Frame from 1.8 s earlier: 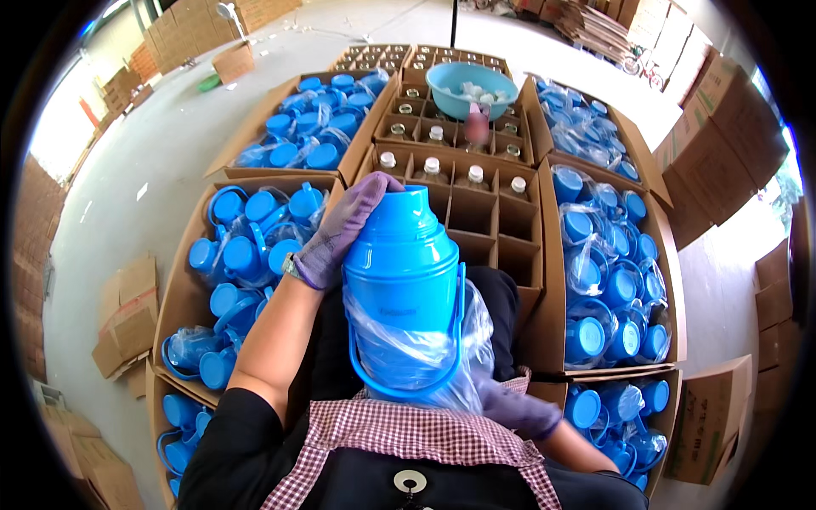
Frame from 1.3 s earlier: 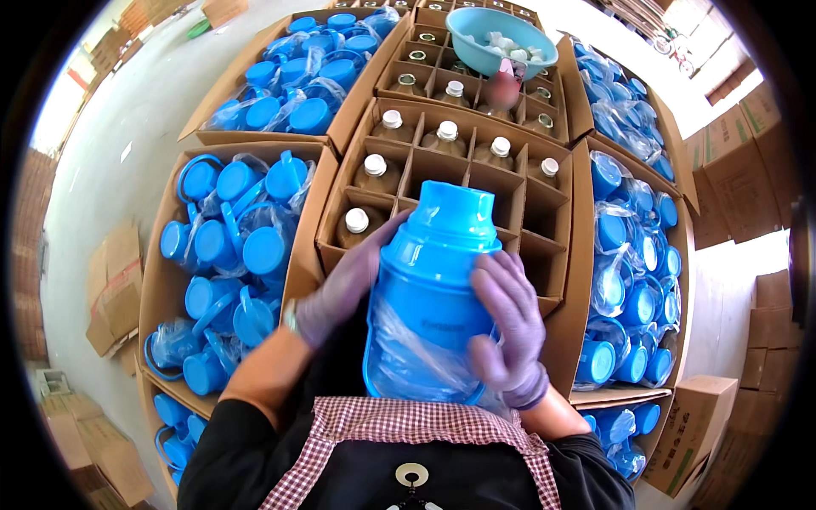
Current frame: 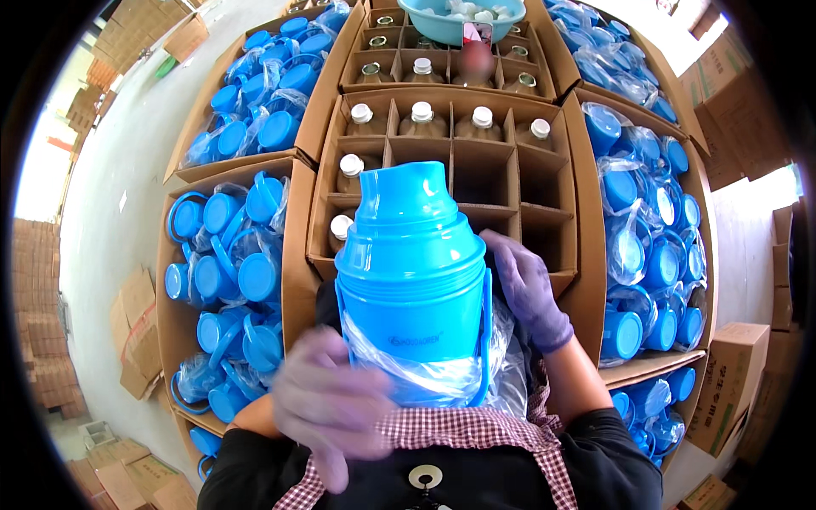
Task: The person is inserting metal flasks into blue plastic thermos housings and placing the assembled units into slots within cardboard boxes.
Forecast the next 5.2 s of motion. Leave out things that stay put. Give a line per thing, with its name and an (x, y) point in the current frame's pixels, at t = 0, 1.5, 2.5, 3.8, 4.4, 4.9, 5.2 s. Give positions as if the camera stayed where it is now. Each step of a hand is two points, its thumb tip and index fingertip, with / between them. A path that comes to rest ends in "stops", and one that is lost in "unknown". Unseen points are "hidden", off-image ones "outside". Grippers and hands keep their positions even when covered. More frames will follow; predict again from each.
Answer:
blue thermos housing in plastic bag: (414, 342) (408, 349) (408, 349) (403, 356) (410, 350) (401, 352) (422, 406)
blue thermos top with spout: (408, 223) (248, 254) (410, 208) (400, 243) (397, 236) (399, 234) (432, 261)
shiny metal flask with white stopper: hidden (406, 74) (420, 282) hidden hidden hidden hidden
left hand: (333, 474)/(380, 440) (251, 192)/(296, 145) (366, 164)/(421, 162) (354, 213)/(411, 190) (343, 236)/(367, 215) (354, 212)/(402, 227) (384, 206)/(445, 215)

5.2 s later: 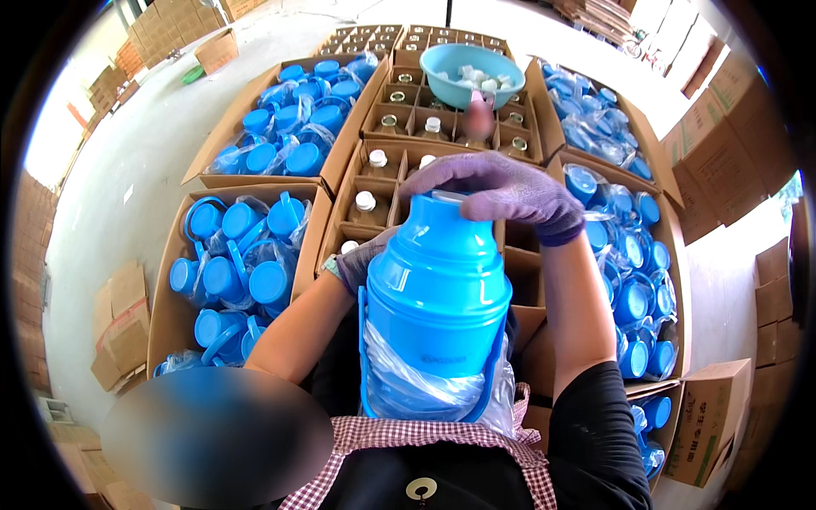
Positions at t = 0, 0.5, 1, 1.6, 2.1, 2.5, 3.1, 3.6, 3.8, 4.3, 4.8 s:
blue thermos housing in plastic bag: (431, 351) (423, 458) (424, 435) (369, 504) outside (378, 509) (432, 471) (435, 505) (375, 421) (289, 413) (303, 438)
blue thermos top with spout: (441, 252) (531, 419) (532, 403) outside outside outside (507, 444) (491, 465) (257, 307) (117, 359) (122, 371)
left hand: (408, 217)/(448, 233) (433, 386)/(414, 307) (464, 475)/(457, 397) (344, 502)/(415, 410) (363, 480)/(407, 374) (363, 496)/(400, 378) (439, 414)/(431, 341) (415, 446)/(410, 349) (208, 395)/(231, 339) (190, 413)/(181, 357) (180, 421)/(195, 361)
right hand: (448, 222)/(412, 188) (566, 431)/(581, 383) (548, 419)/(559, 379) outside outside outside (532, 416)/(526, 400) (488, 442)/(507, 418) (581, 449)/(604, 424) (419, 435)/(427, 434) (445, 436)/(434, 454)

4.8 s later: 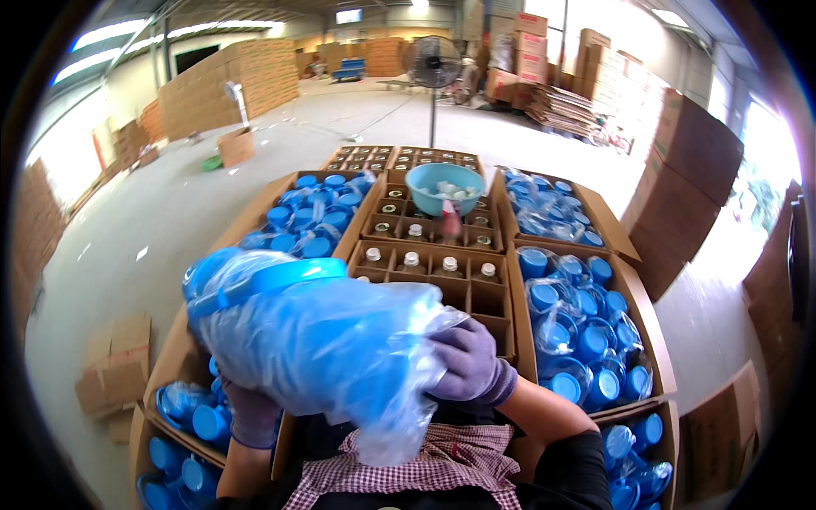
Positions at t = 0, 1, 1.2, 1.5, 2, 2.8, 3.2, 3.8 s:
blue thermos housing in plastic bag: (331, 344) (350, 340) (361, 339) (355, 339) (320, 347) (237, 363) (177, 360) (204, 388)
blue thermos top with spout: (217, 287) (242, 285) (246, 272) (245, 281) (259, 276) (295, 363) (172, 343) (199, 371)
left hand: (225, 356)/(254, 320) (227, 337)/(269, 313) (229, 341)/(262, 313) (230, 334)/(277, 312) (205, 365)/(241, 316) (276, 356)/(266, 338) (200, 367)/(170, 354) (218, 407)/(214, 403)
right hand: (422, 377)/(413, 369) (427, 365)/(420, 360) (416, 362)/(413, 352) (432, 368)/(429, 352) (471, 356)/(467, 344) (331, 375)/(348, 316) (197, 350)/(169, 324) (284, 352)/(270, 332)

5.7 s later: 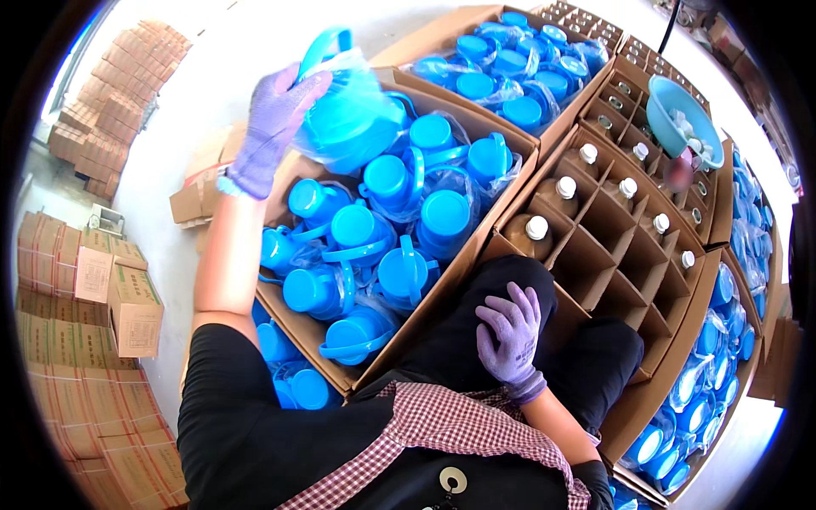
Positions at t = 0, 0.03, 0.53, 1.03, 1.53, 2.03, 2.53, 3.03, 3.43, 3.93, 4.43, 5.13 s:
blue thermos housing in plastic bag: (351, 121) (350, 114) (597, 447) (524, 401) (557, 388) (563, 354) (565, 349) (573, 343) stops
blue thermos top with spout: (325, 96) (323, 88) (637, 438) (556, 336) (624, 308) (626, 272) (629, 268) (641, 263) (628, 229) (474, 181) (449, 167) (517, 204)
shiny metal flask with white stopper: (527, 236) (527, 236) (527, 236) (527, 236) (527, 236) (527, 236) (527, 236) (527, 236) (525, 236) (524, 237) (625, 182) (651, 224)
right hand: (489, 327)/(485, 310) (489, 325)/(485, 309) (668, 422)/(683, 392) (590, 380)/(593, 351) (632, 455)/(649, 425) (663, 321)/(658, 293) (658, 314)/(640, 286) (650, 348)/(657, 290) (683, 295)/(674, 250) (529, 238)/(522, 203) (649, 160)/(659, 111) (700, 118)/(686, 114)

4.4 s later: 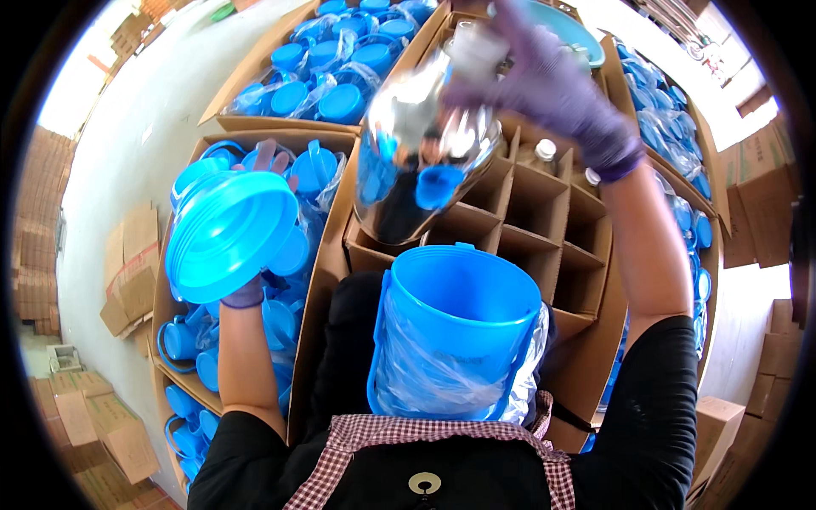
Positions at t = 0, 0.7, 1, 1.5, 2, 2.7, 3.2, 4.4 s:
blue thermos housing in plastic bag: (453, 338) (453, 338) (453, 338) (453, 338) (453, 338) (453, 338) (453, 367) outside
blue thermos top with spout: (227, 229) (309, 233) (424, 123) (490, 219) (483, 241) (485, 251) (533, 301) outside
shiny metal flask with white stopper: (421, 147) (502, 179) (478, 264) (474, 294) hidden hidden hidden hidden
left hand: (215, 193)/(234, 163) (323, 173)/(371, 159) (354, 83)/(422, 77) (462, 163)/(509, 178) (455, 205)/(486, 192) (495, 240)/(468, 193) (461, 204)/(489, 223) outside/(438, 484)
right hand: (441, 99)/(447, 25) (521, 3)/(508, 11) (475, 199)/(488, 167) (579, 188)/(554, 174) (494, 241)/(506, 153) (556, 249)/(517, 165) (527, 340)/(533, 194) outside

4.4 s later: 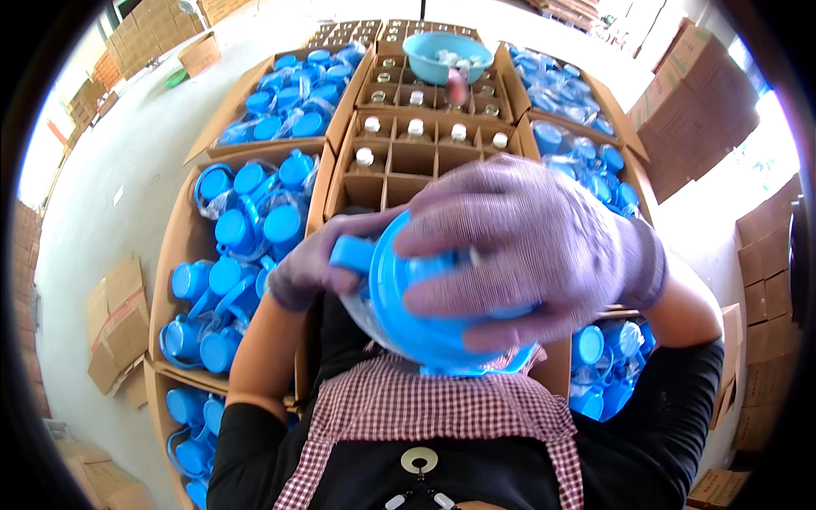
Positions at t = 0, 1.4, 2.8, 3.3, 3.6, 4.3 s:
blue thermos housing in plastic bag: (402, 300) (452, 263) (398, 226) (409, 217) (419, 220) (397, 218)
blue thermos top with spout: (453, 287) (479, 201) (262, 155) (251, 148) (263, 161) (270, 152)
left hand: (356, 297)/(419, 212) (460, 280)/(415, 217) (321, 258)/(303, 218) (250, 224)/(288, 193) (263, 234)/(301, 201) (262, 229)/(306, 196)
right hand: (471, 286)/(423, 251) (477, 165)/(468, 148) (496, 270)/(506, 244) (462, 274)/(478, 232) (468, 262)/(483, 212) (502, 241)/(492, 222)

